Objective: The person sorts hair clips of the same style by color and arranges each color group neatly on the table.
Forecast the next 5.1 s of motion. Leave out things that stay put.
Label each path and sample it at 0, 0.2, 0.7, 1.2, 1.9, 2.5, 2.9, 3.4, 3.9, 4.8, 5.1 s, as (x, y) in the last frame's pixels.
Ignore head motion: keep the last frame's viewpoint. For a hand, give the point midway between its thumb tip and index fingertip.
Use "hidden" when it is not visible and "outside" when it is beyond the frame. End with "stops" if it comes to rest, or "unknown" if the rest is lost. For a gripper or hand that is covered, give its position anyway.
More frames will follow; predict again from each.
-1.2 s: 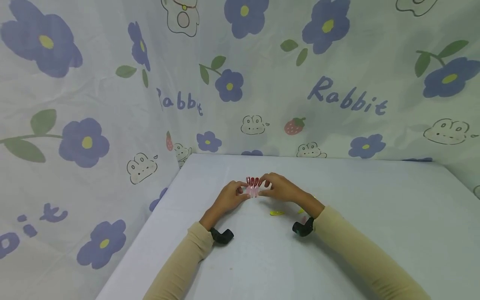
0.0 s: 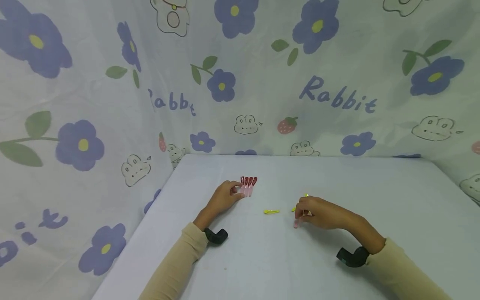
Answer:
pink hair clip: (296, 222) (296, 222) (295, 223) (292, 223) (292, 223) (286, 207) (282, 194) (276, 188) (269, 187) (258, 191) (257, 192)
right hand: (298, 224) (300, 226) (293, 230) (290, 229) (290, 228) (281, 211) (271, 201) (264, 193) (259, 190) (253, 194) (252, 195)

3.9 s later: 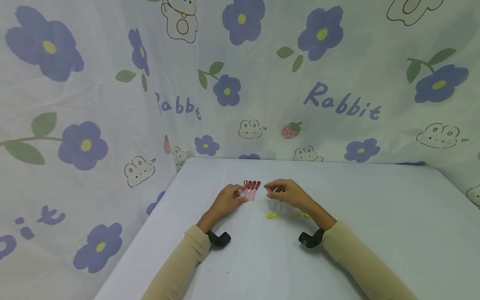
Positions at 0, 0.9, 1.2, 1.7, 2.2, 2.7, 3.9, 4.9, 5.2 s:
pink hair clip: (272, 191) (262, 195) (260, 195) stops
left hand: (242, 196) (241, 195) (241, 195) (242, 195) (242, 195) (242, 195) (241, 194) (254, 203) (266, 214)
right hand: (263, 193) (256, 198) (255, 199) (253, 197) (252, 196) (251, 196) (257, 193) (307, 204) (306, 208)

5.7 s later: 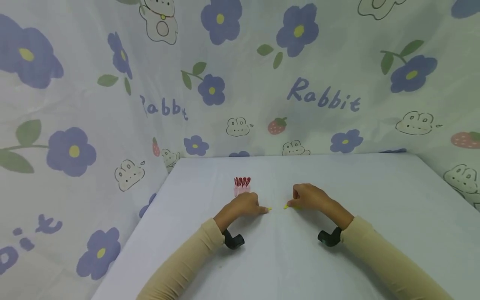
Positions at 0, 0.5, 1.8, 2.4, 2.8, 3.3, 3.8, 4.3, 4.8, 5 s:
yellow hair clip: (265, 209) (261, 208) (227, 199) (229, 197) (231, 201) stops
yellow hair clip: (288, 204) (287, 204) (257, 200) (246, 202) (241, 212) (239, 210) (238, 198) stops
left hand: (258, 211) (255, 210) (225, 195) (226, 197) (227, 202) stops
right hand: (289, 204) (285, 203) (250, 199) (240, 201) (237, 207) (235, 213) (236, 202) stops

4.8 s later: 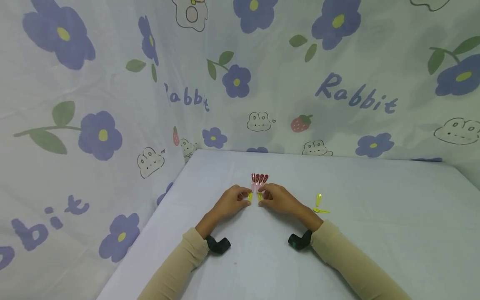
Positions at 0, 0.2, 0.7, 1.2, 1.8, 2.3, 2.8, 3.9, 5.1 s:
right hand: (255, 200) (254, 201) (253, 200) (253, 200) (252, 200) (252, 200) (252, 199) (305, 182) (318, 199)

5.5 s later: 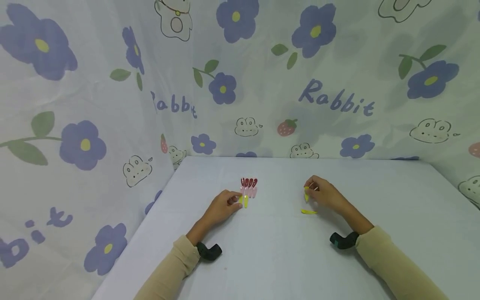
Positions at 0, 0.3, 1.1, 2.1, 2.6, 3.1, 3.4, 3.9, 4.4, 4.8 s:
yellow hair clip: (307, 193) (306, 185) (286, 183) (255, 199) (252, 200) stops
right hand: (303, 191) (301, 179) (278, 186) (249, 203) (245, 204) stops

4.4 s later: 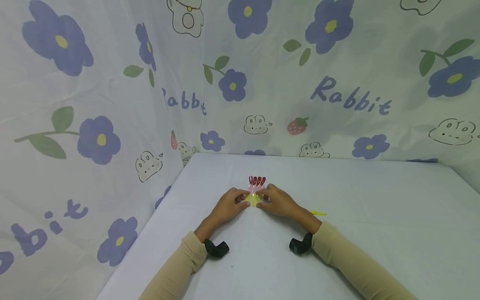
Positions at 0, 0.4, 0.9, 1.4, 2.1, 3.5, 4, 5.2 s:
yellow hair clip: (318, 212) (318, 212) (318, 212) (318, 212) (315, 211) (297, 190) (281, 185) (266, 197)
right hand: (252, 201) (252, 202) (255, 196) (285, 196) (310, 212) (291, 189) (274, 189) (259, 201)

